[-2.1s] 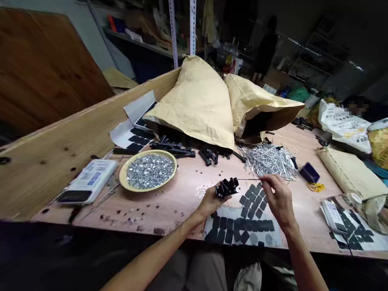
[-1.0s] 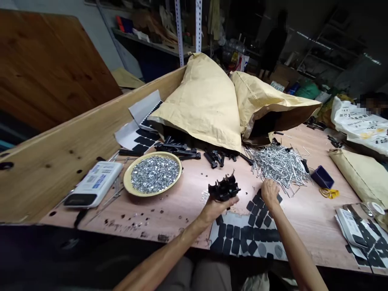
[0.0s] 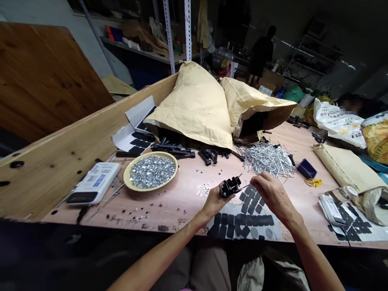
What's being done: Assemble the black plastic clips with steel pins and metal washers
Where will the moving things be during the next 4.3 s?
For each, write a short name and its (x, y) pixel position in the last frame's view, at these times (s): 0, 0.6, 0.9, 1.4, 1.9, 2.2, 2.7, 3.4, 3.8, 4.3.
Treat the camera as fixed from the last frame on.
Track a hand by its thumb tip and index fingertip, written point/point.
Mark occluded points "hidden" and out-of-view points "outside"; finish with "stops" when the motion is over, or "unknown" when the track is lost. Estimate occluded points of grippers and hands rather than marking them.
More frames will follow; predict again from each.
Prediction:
bunch of black plastic clips: (230, 188) (222, 185) (214, 178) (223, 177) (234, 190) (227, 183) (226, 175) (225, 177) (223, 172) (227, 181)
steel pin: hidden hidden hidden (250, 165) (241, 183) hidden hidden hidden hidden hidden
steel pin: hidden hidden hidden hidden hidden hidden hidden hidden (248, 158) (236, 173)
left hand: (235, 194)/(233, 188) (231, 188)/(230, 181) (225, 184)/(224, 180) (227, 185)/(226, 179) (236, 198)/(236, 191) (235, 187)/(233, 180) (233, 179)/(230, 178) (230, 183)/(228, 181) (228, 179)/(226, 175) (234, 191)/(234, 183)
right hand: (251, 181)/(248, 185) (249, 168)/(248, 173) (249, 168)/(247, 169) (255, 165)/(251, 164) (247, 180)/(240, 179) (258, 168)/(256, 170) (247, 164)/(246, 165) (246, 165)/(245, 163) (243, 158)/(246, 155) (231, 179)/(230, 182)

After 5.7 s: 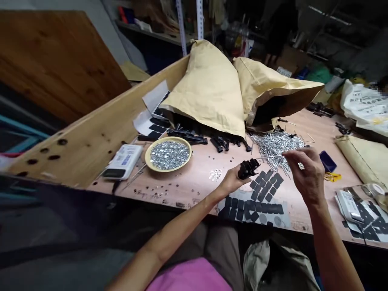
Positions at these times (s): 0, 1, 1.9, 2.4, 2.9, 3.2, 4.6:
bunch of black plastic clips: (248, 169) (227, 156) (232, 171) (227, 169) (225, 166) (223, 165) (232, 156)
left hand: (250, 180)/(250, 170) (238, 166)/(235, 164) (242, 170)/(239, 172) (233, 185)/(234, 175) (234, 179)/(231, 166) (235, 175)/(232, 165) (239, 161)/(236, 157)
right hand: (286, 155)/(280, 154) (252, 164)/(248, 160) unknown

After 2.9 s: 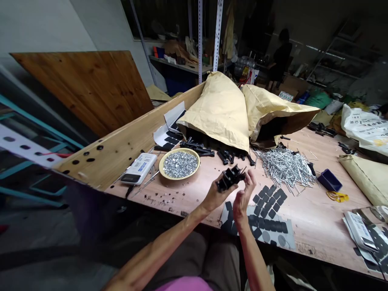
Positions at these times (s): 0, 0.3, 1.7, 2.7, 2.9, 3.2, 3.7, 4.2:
bunch of black plastic clips: (230, 178) (228, 177) (236, 169) (241, 174) stops
black plastic clip with pin: hidden hidden hidden (212, 184) (209, 187) (212, 189) (202, 184) (217, 194)
left hand: (239, 189)/(236, 177) (240, 185)/(237, 176) (243, 174)/(240, 170) (224, 186)/(213, 199) (222, 188)/(212, 199) (220, 185)/(211, 194) (213, 178)/(206, 193) (225, 192)/(220, 197)
right hand: (244, 194)/(244, 173) (243, 188)/(237, 177) (256, 187)/(256, 186) (232, 190)/(229, 188) (229, 186)/(225, 184) (232, 177)/(226, 175) (237, 177)/(228, 173) (207, 193)/(207, 184)

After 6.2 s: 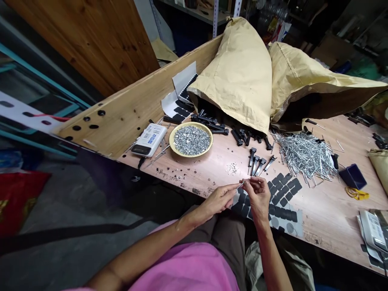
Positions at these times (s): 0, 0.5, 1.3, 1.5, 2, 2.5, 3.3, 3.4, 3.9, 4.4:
black plastic clip with pin: (230, 198) (231, 197) (232, 199) (231, 199) (233, 197) (236, 201) (245, 203) (247, 210) (273, 232) (262, 236)
black plastic clip with pin: (270, 162) (270, 162) (270, 162) (270, 162) (270, 162) (270, 162) (270, 162) (270, 162) (270, 162) (277, 165)
left hand: (240, 190)/(241, 185) (240, 196)/(242, 191) (237, 201)/(242, 197) (237, 200)/(242, 198) (233, 197)/(245, 194) (236, 200)/(246, 198) (255, 192)/(256, 196) (262, 196)/(263, 200) (270, 172)/(265, 171) (269, 169)/(269, 169)
right hand: (246, 182)/(251, 180) (246, 192)/(245, 190) (243, 197)/(242, 195) (243, 197)/(242, 196) (245, 193)/(244, 196) (247, 192)/(248, 205) (255, 198)/(249, 201) (253, 203)/(247, 201) (275, 223)/(268, 223) (263, 237)/(258, 238)

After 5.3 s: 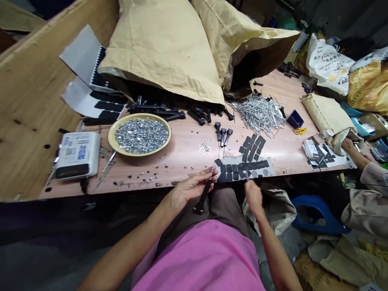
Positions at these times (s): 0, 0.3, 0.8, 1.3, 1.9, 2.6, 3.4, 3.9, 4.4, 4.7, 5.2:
black plastic clip with pin: (238, 191) (233, 193) (238, 206) hidden hidden hidden hidden hidden hidden hidden hidden
black plastic clip with pin: (203, 196) (204, 195) (197, 194) (196, 196) (192, 177) (204, 170) (210, 176) (211, 176) stops
left hand: (214, 175)/(214, 168) (215, 172)/(214, 173) (216, 167)/(213, 171) (213, 166)/(209, 172) (202, 162)/(202, 163) (210, 163)/(212, 160) (215, 173)/(219, 172) (215, 174)/(220, 174) (217, 172)/(221, 172) (216, 171)/(221, 171) (219, 174)/(223, 180)
right hand: (248, 185)/(244, 189) (239, 185)/(236, 191) (233, 185)/(233, 190) unknown

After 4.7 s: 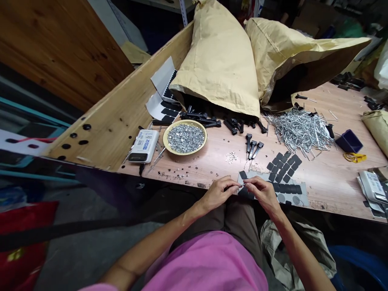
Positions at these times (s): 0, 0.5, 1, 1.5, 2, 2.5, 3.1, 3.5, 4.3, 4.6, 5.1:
black plastic clip with pin: (233, 190) (233, 193) (236, 190) (239, 191) (241, 189) (240, 187) (241, 189) (242, 188) (244, 190) stops
left hand: (238, 186)/(243, 188) (241, 192)/(243, 198) (240, 189)/(246, 188) (243, 191)/(246, 196) (247, 188)/(251, 189) (245, 185)/(250, 186) (248, 189)/(250, 190) (248, 190)/(250, 190) (252, 190)/(254, 192) stops
right hand: (246, 184)/(242, 183) (247, 188)/(243, 189) (247, 186)/(246, 188) (250, 187)/(243, 189) (251, 185)/(248, 184) (251, 183)/(248, 183) (252, 186)/(247, 186) (253, 186)/(248, 187) (260, 185)/(251, 184) (255, 186)/(249, 190) (256, 188)/(251, 193)

